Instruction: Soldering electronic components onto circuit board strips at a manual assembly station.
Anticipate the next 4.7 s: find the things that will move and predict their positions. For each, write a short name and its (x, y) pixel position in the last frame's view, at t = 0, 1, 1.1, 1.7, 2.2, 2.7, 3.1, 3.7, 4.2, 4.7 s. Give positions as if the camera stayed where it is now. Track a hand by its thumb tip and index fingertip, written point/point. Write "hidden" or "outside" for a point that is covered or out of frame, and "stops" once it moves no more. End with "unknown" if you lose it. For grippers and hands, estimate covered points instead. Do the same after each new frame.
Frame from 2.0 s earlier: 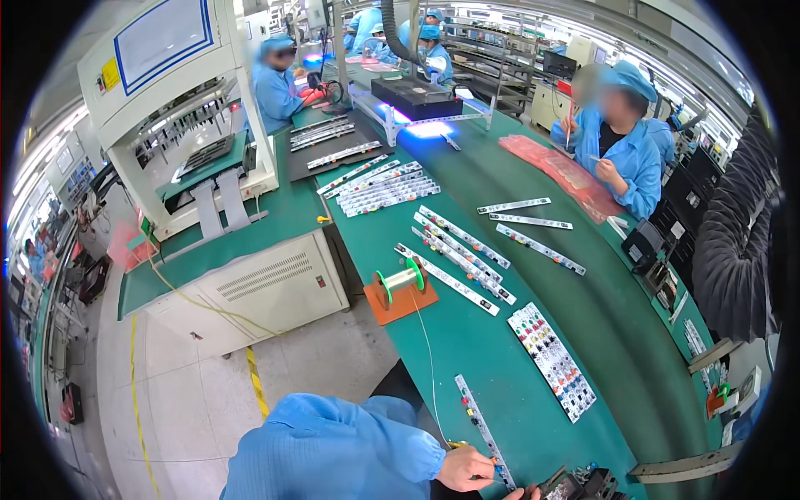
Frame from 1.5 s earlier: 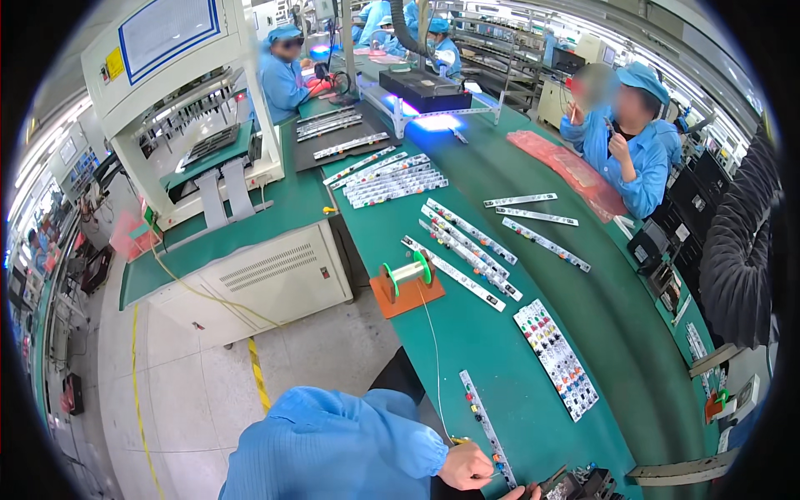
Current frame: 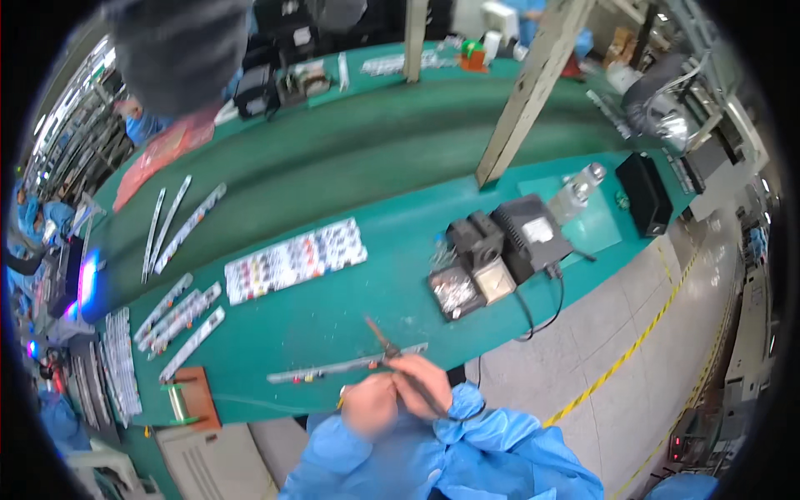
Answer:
soldering iron: (400, 362) (443, 333) (437, 332) (432, 325) (424, 349) (425, 355) (400, 397) (395, 396) stops
left hand: (392, 382)/(395, 378) (389, 385)/(384, 385) (383, 381)/(378, 382) (378, 368)/(373, 372) (399, 392)/(394, 388) (357, 379)/(351, 381) (356, 368)/(350, 374) stops
right hand: (400, 374)/(393, 360) (433, 351)/(431, 329) (428, 346)/(425, 326) (422, 333)/(420, 315) (420, 379)/(423, 351) (428, 378)/(425, 356) (399, 394)/(389, 390) stops

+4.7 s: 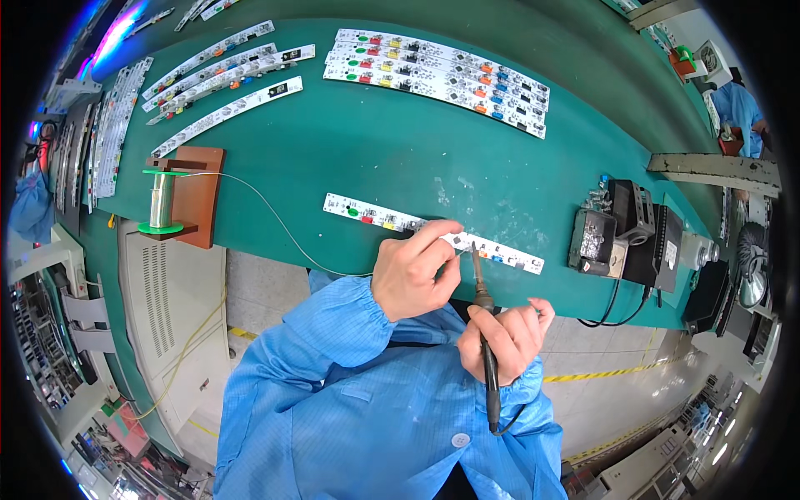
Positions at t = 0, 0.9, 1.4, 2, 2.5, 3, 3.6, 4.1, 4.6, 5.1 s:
soldering iron: (485, 322) (577, 306) (549, 269) (578, 294) (572, 288) (564, 290) (564, 293) (558, 289) (597, 152) (562, 106)
solder wire: (306, 256) (323, 268) stops
white circuit board strip: (435, 232) (435, 232) (432, 233) (452, 250) (454, 253) (449, 251) (449, 210) (488, 1) stops
panel of white circuit board strips: (440, 72) (440, 72) (440, 72) (440, 72) (440, 72) (440, 72) (440, 72) (440, 72) (454, 79) (454, 82)
left hand: (452, 258)/(446, 261) (350, 230)/(347, 233) (328, 213)/(326, 192) (309, 213)/(310, 200) (322, 232)/(327, 210) (335, 264)/(340, 239) (289, 140)/(297, 142) (391, 1)/outside (380, 43)/(354, 20) (376, 39)/(363, 22)
right hand: (484, 323)/(480, 311) (561, 312)/(574, 293) (532, 275)/(550, 256) (545, 291)/(579, 288) (548, 289)/(572, 284) (552, 275)/(576, 262) (537, 290)/(572, 278) (540, 288)/(565, 273) (600, 138)/(601, 119) (555, 81)/(561, 73)

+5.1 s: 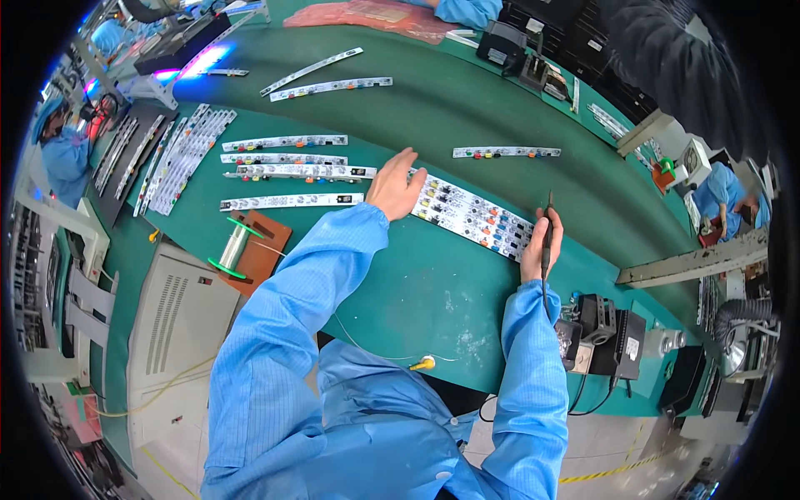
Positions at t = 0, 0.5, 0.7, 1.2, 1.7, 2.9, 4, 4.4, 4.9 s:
soldering iron: (548, 237) (555, 252) (551, 271) (530, 321) (526, 357) (513, 363) (507, 363) (513, 374) (525, 367)
panel of white circuit board strips: (470, 215) (479, 229) (472, 246) (460, 297) (455, 302) (446, 302) stops
left hand: (421, 172)/(413, 153) (432, 189)/(419, 168) (428, 211)/(413, 186) (419, 272)/(407, 235) (436, 297)/(432, 253) (470, 362)/(465, 352) (476, 377)/(472, 371) (460, 458)/(455, 457) (445, 371)/(454, 354)
right hand: (544, 218)/(551, 209) (551, 233)/(558, 222) (548, 255)/(556, 241) (525, 313)/(539, 297) (515, 352)/(532, 332) (506, 360)/(519, 347) (497, 367)/(504, 347) (506, 371)/(516, 355) (508, 375)/(526, 358)

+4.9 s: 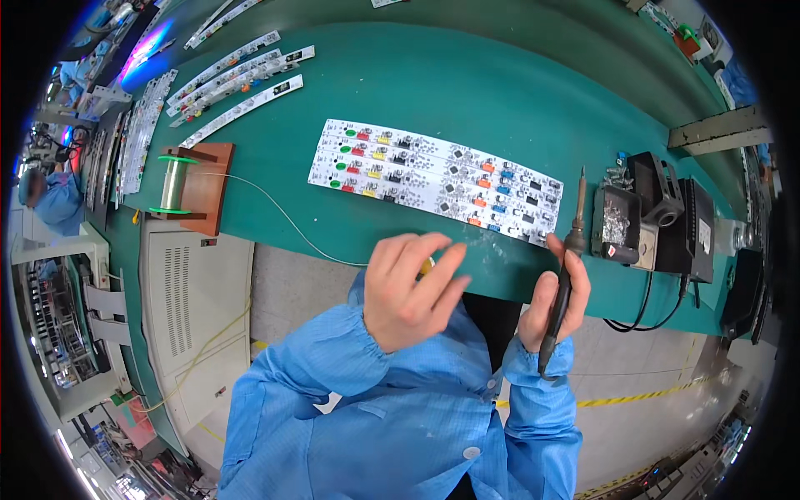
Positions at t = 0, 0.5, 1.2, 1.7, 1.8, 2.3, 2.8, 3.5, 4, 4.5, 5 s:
soldering iron: (569, 262) (558, 280) (592, 266) (590, 271) (586, 272) (591, 269) (553, 266) (615, 283) (579, 258) (585, 261) (587, 300)
solder wire: (306, 240) (306, 252) (318, 232) (313, 243) (317, 240) (326, 241) (344, 252) (254, 211) (250, 209) (257, 206) (341, 277)
left hand: (452, 281)/(457, 252) (498, 323)/(498, 323) (487, 267)/(498, 263) (492, 263)/(490, 261) (494, 270)/(490, 268) (482, 272)/(482, 270) (471, 287)/(487, 281) (319, 224)/(320, 229) (303, 208)/(304, 210) (315, 237)/(316, 240) (491, 338)/(492, 330)
right hand: (546, 277)/(568, 249) (528, 294)/(557, 277) (569, 267)/(599, 255) (554, 264)/(594, 251) (558, 265)/(590, 251) (562, 276)/(593, 262) (517, 289)/(546, 272) (581, 288)/(623, 270) (550, 260)/(576, 235) (553, 265)/(581, 242) (536, 339)/(588, 322)

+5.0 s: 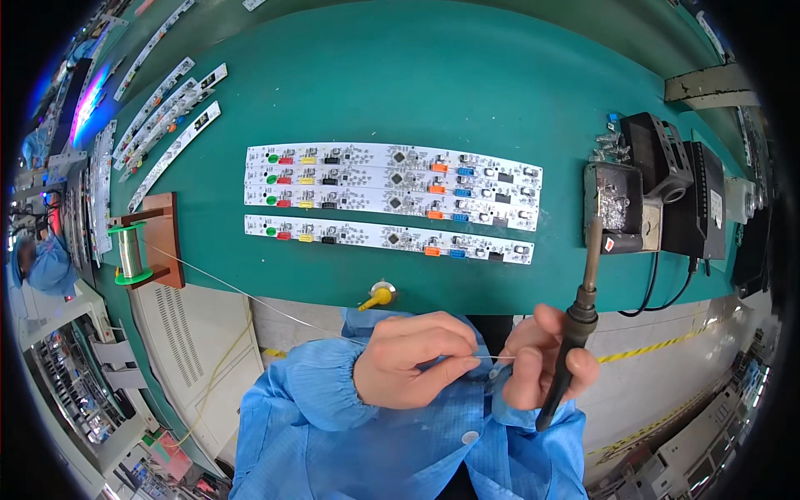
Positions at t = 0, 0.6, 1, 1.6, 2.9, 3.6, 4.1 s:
soldering iron: (579, 319) (618, 312) (591, 291) (571, 253) (558, 287) (571, 291) (586, 297)
solder wire: (300, 321) (314, 310) (309, 318) (251, 292) (277, 285) (282, 286) (244, 278)
white circuit board strip: (389, 237) (389, 237) (389, 237) (383, 238) (377, 248) stops
left hand: (471, 362)/(470, 357) (462, 327)/(469, 321) (459, 337)/(470, 333) (367, 303)/(365, 301) (437, 300)/(431, 304) (436, 302)/(430, 306) (350, 291)/(349, 296)
right hand: (521, 361)/(577, 352) (591, 335)/(621, 308) (555, 326)/(590, 298) (535, 263)/(561, 234) (567, 299)/(561, 282) (592, 313)/(583, 287) (552, 301)/(586, 279)

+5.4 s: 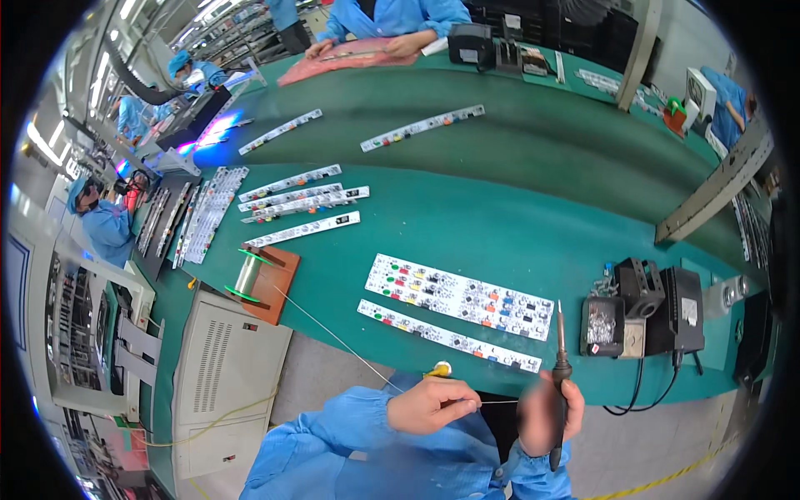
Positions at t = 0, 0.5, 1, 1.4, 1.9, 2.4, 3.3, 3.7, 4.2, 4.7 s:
soldering iron: (560, 381) (534, 377) (570, 367) (570, 373) (566, 372) (564, 373) (607, 393) (544, 391) (544, 371) (570, 366)
solder wire: (375, 370) (367, 368) (373, 348) (368, 347) (369, 350) (370, 355) (368, 358) (371, 381) (361, 362) (355, 355)
left hand: (472, 407)/(477, 405) (492, 407)/(495, 408) (484, 377)/(481, 375) (486, 381)/(481, 380) (488, 378)/(484, 377) (488, 379)/(486, 377) (489, 379)/(487, 377) (495, 439)/(494, 429) (465, 422)/(463, 418) (445, 388)/(444, 384)
right hand: (527, 400)/(560, 381) (511, 400)/(533, 375) (586, 386)/(579, 361) (573, 379)/(571, 372) (570, 379)/(568, 370) (571, 380)/(568, 372) (599, 408)/(617, 383) (512, 433)/(555, 402) (507, 407)/(552, 378) (537, 399)/(576, 369)

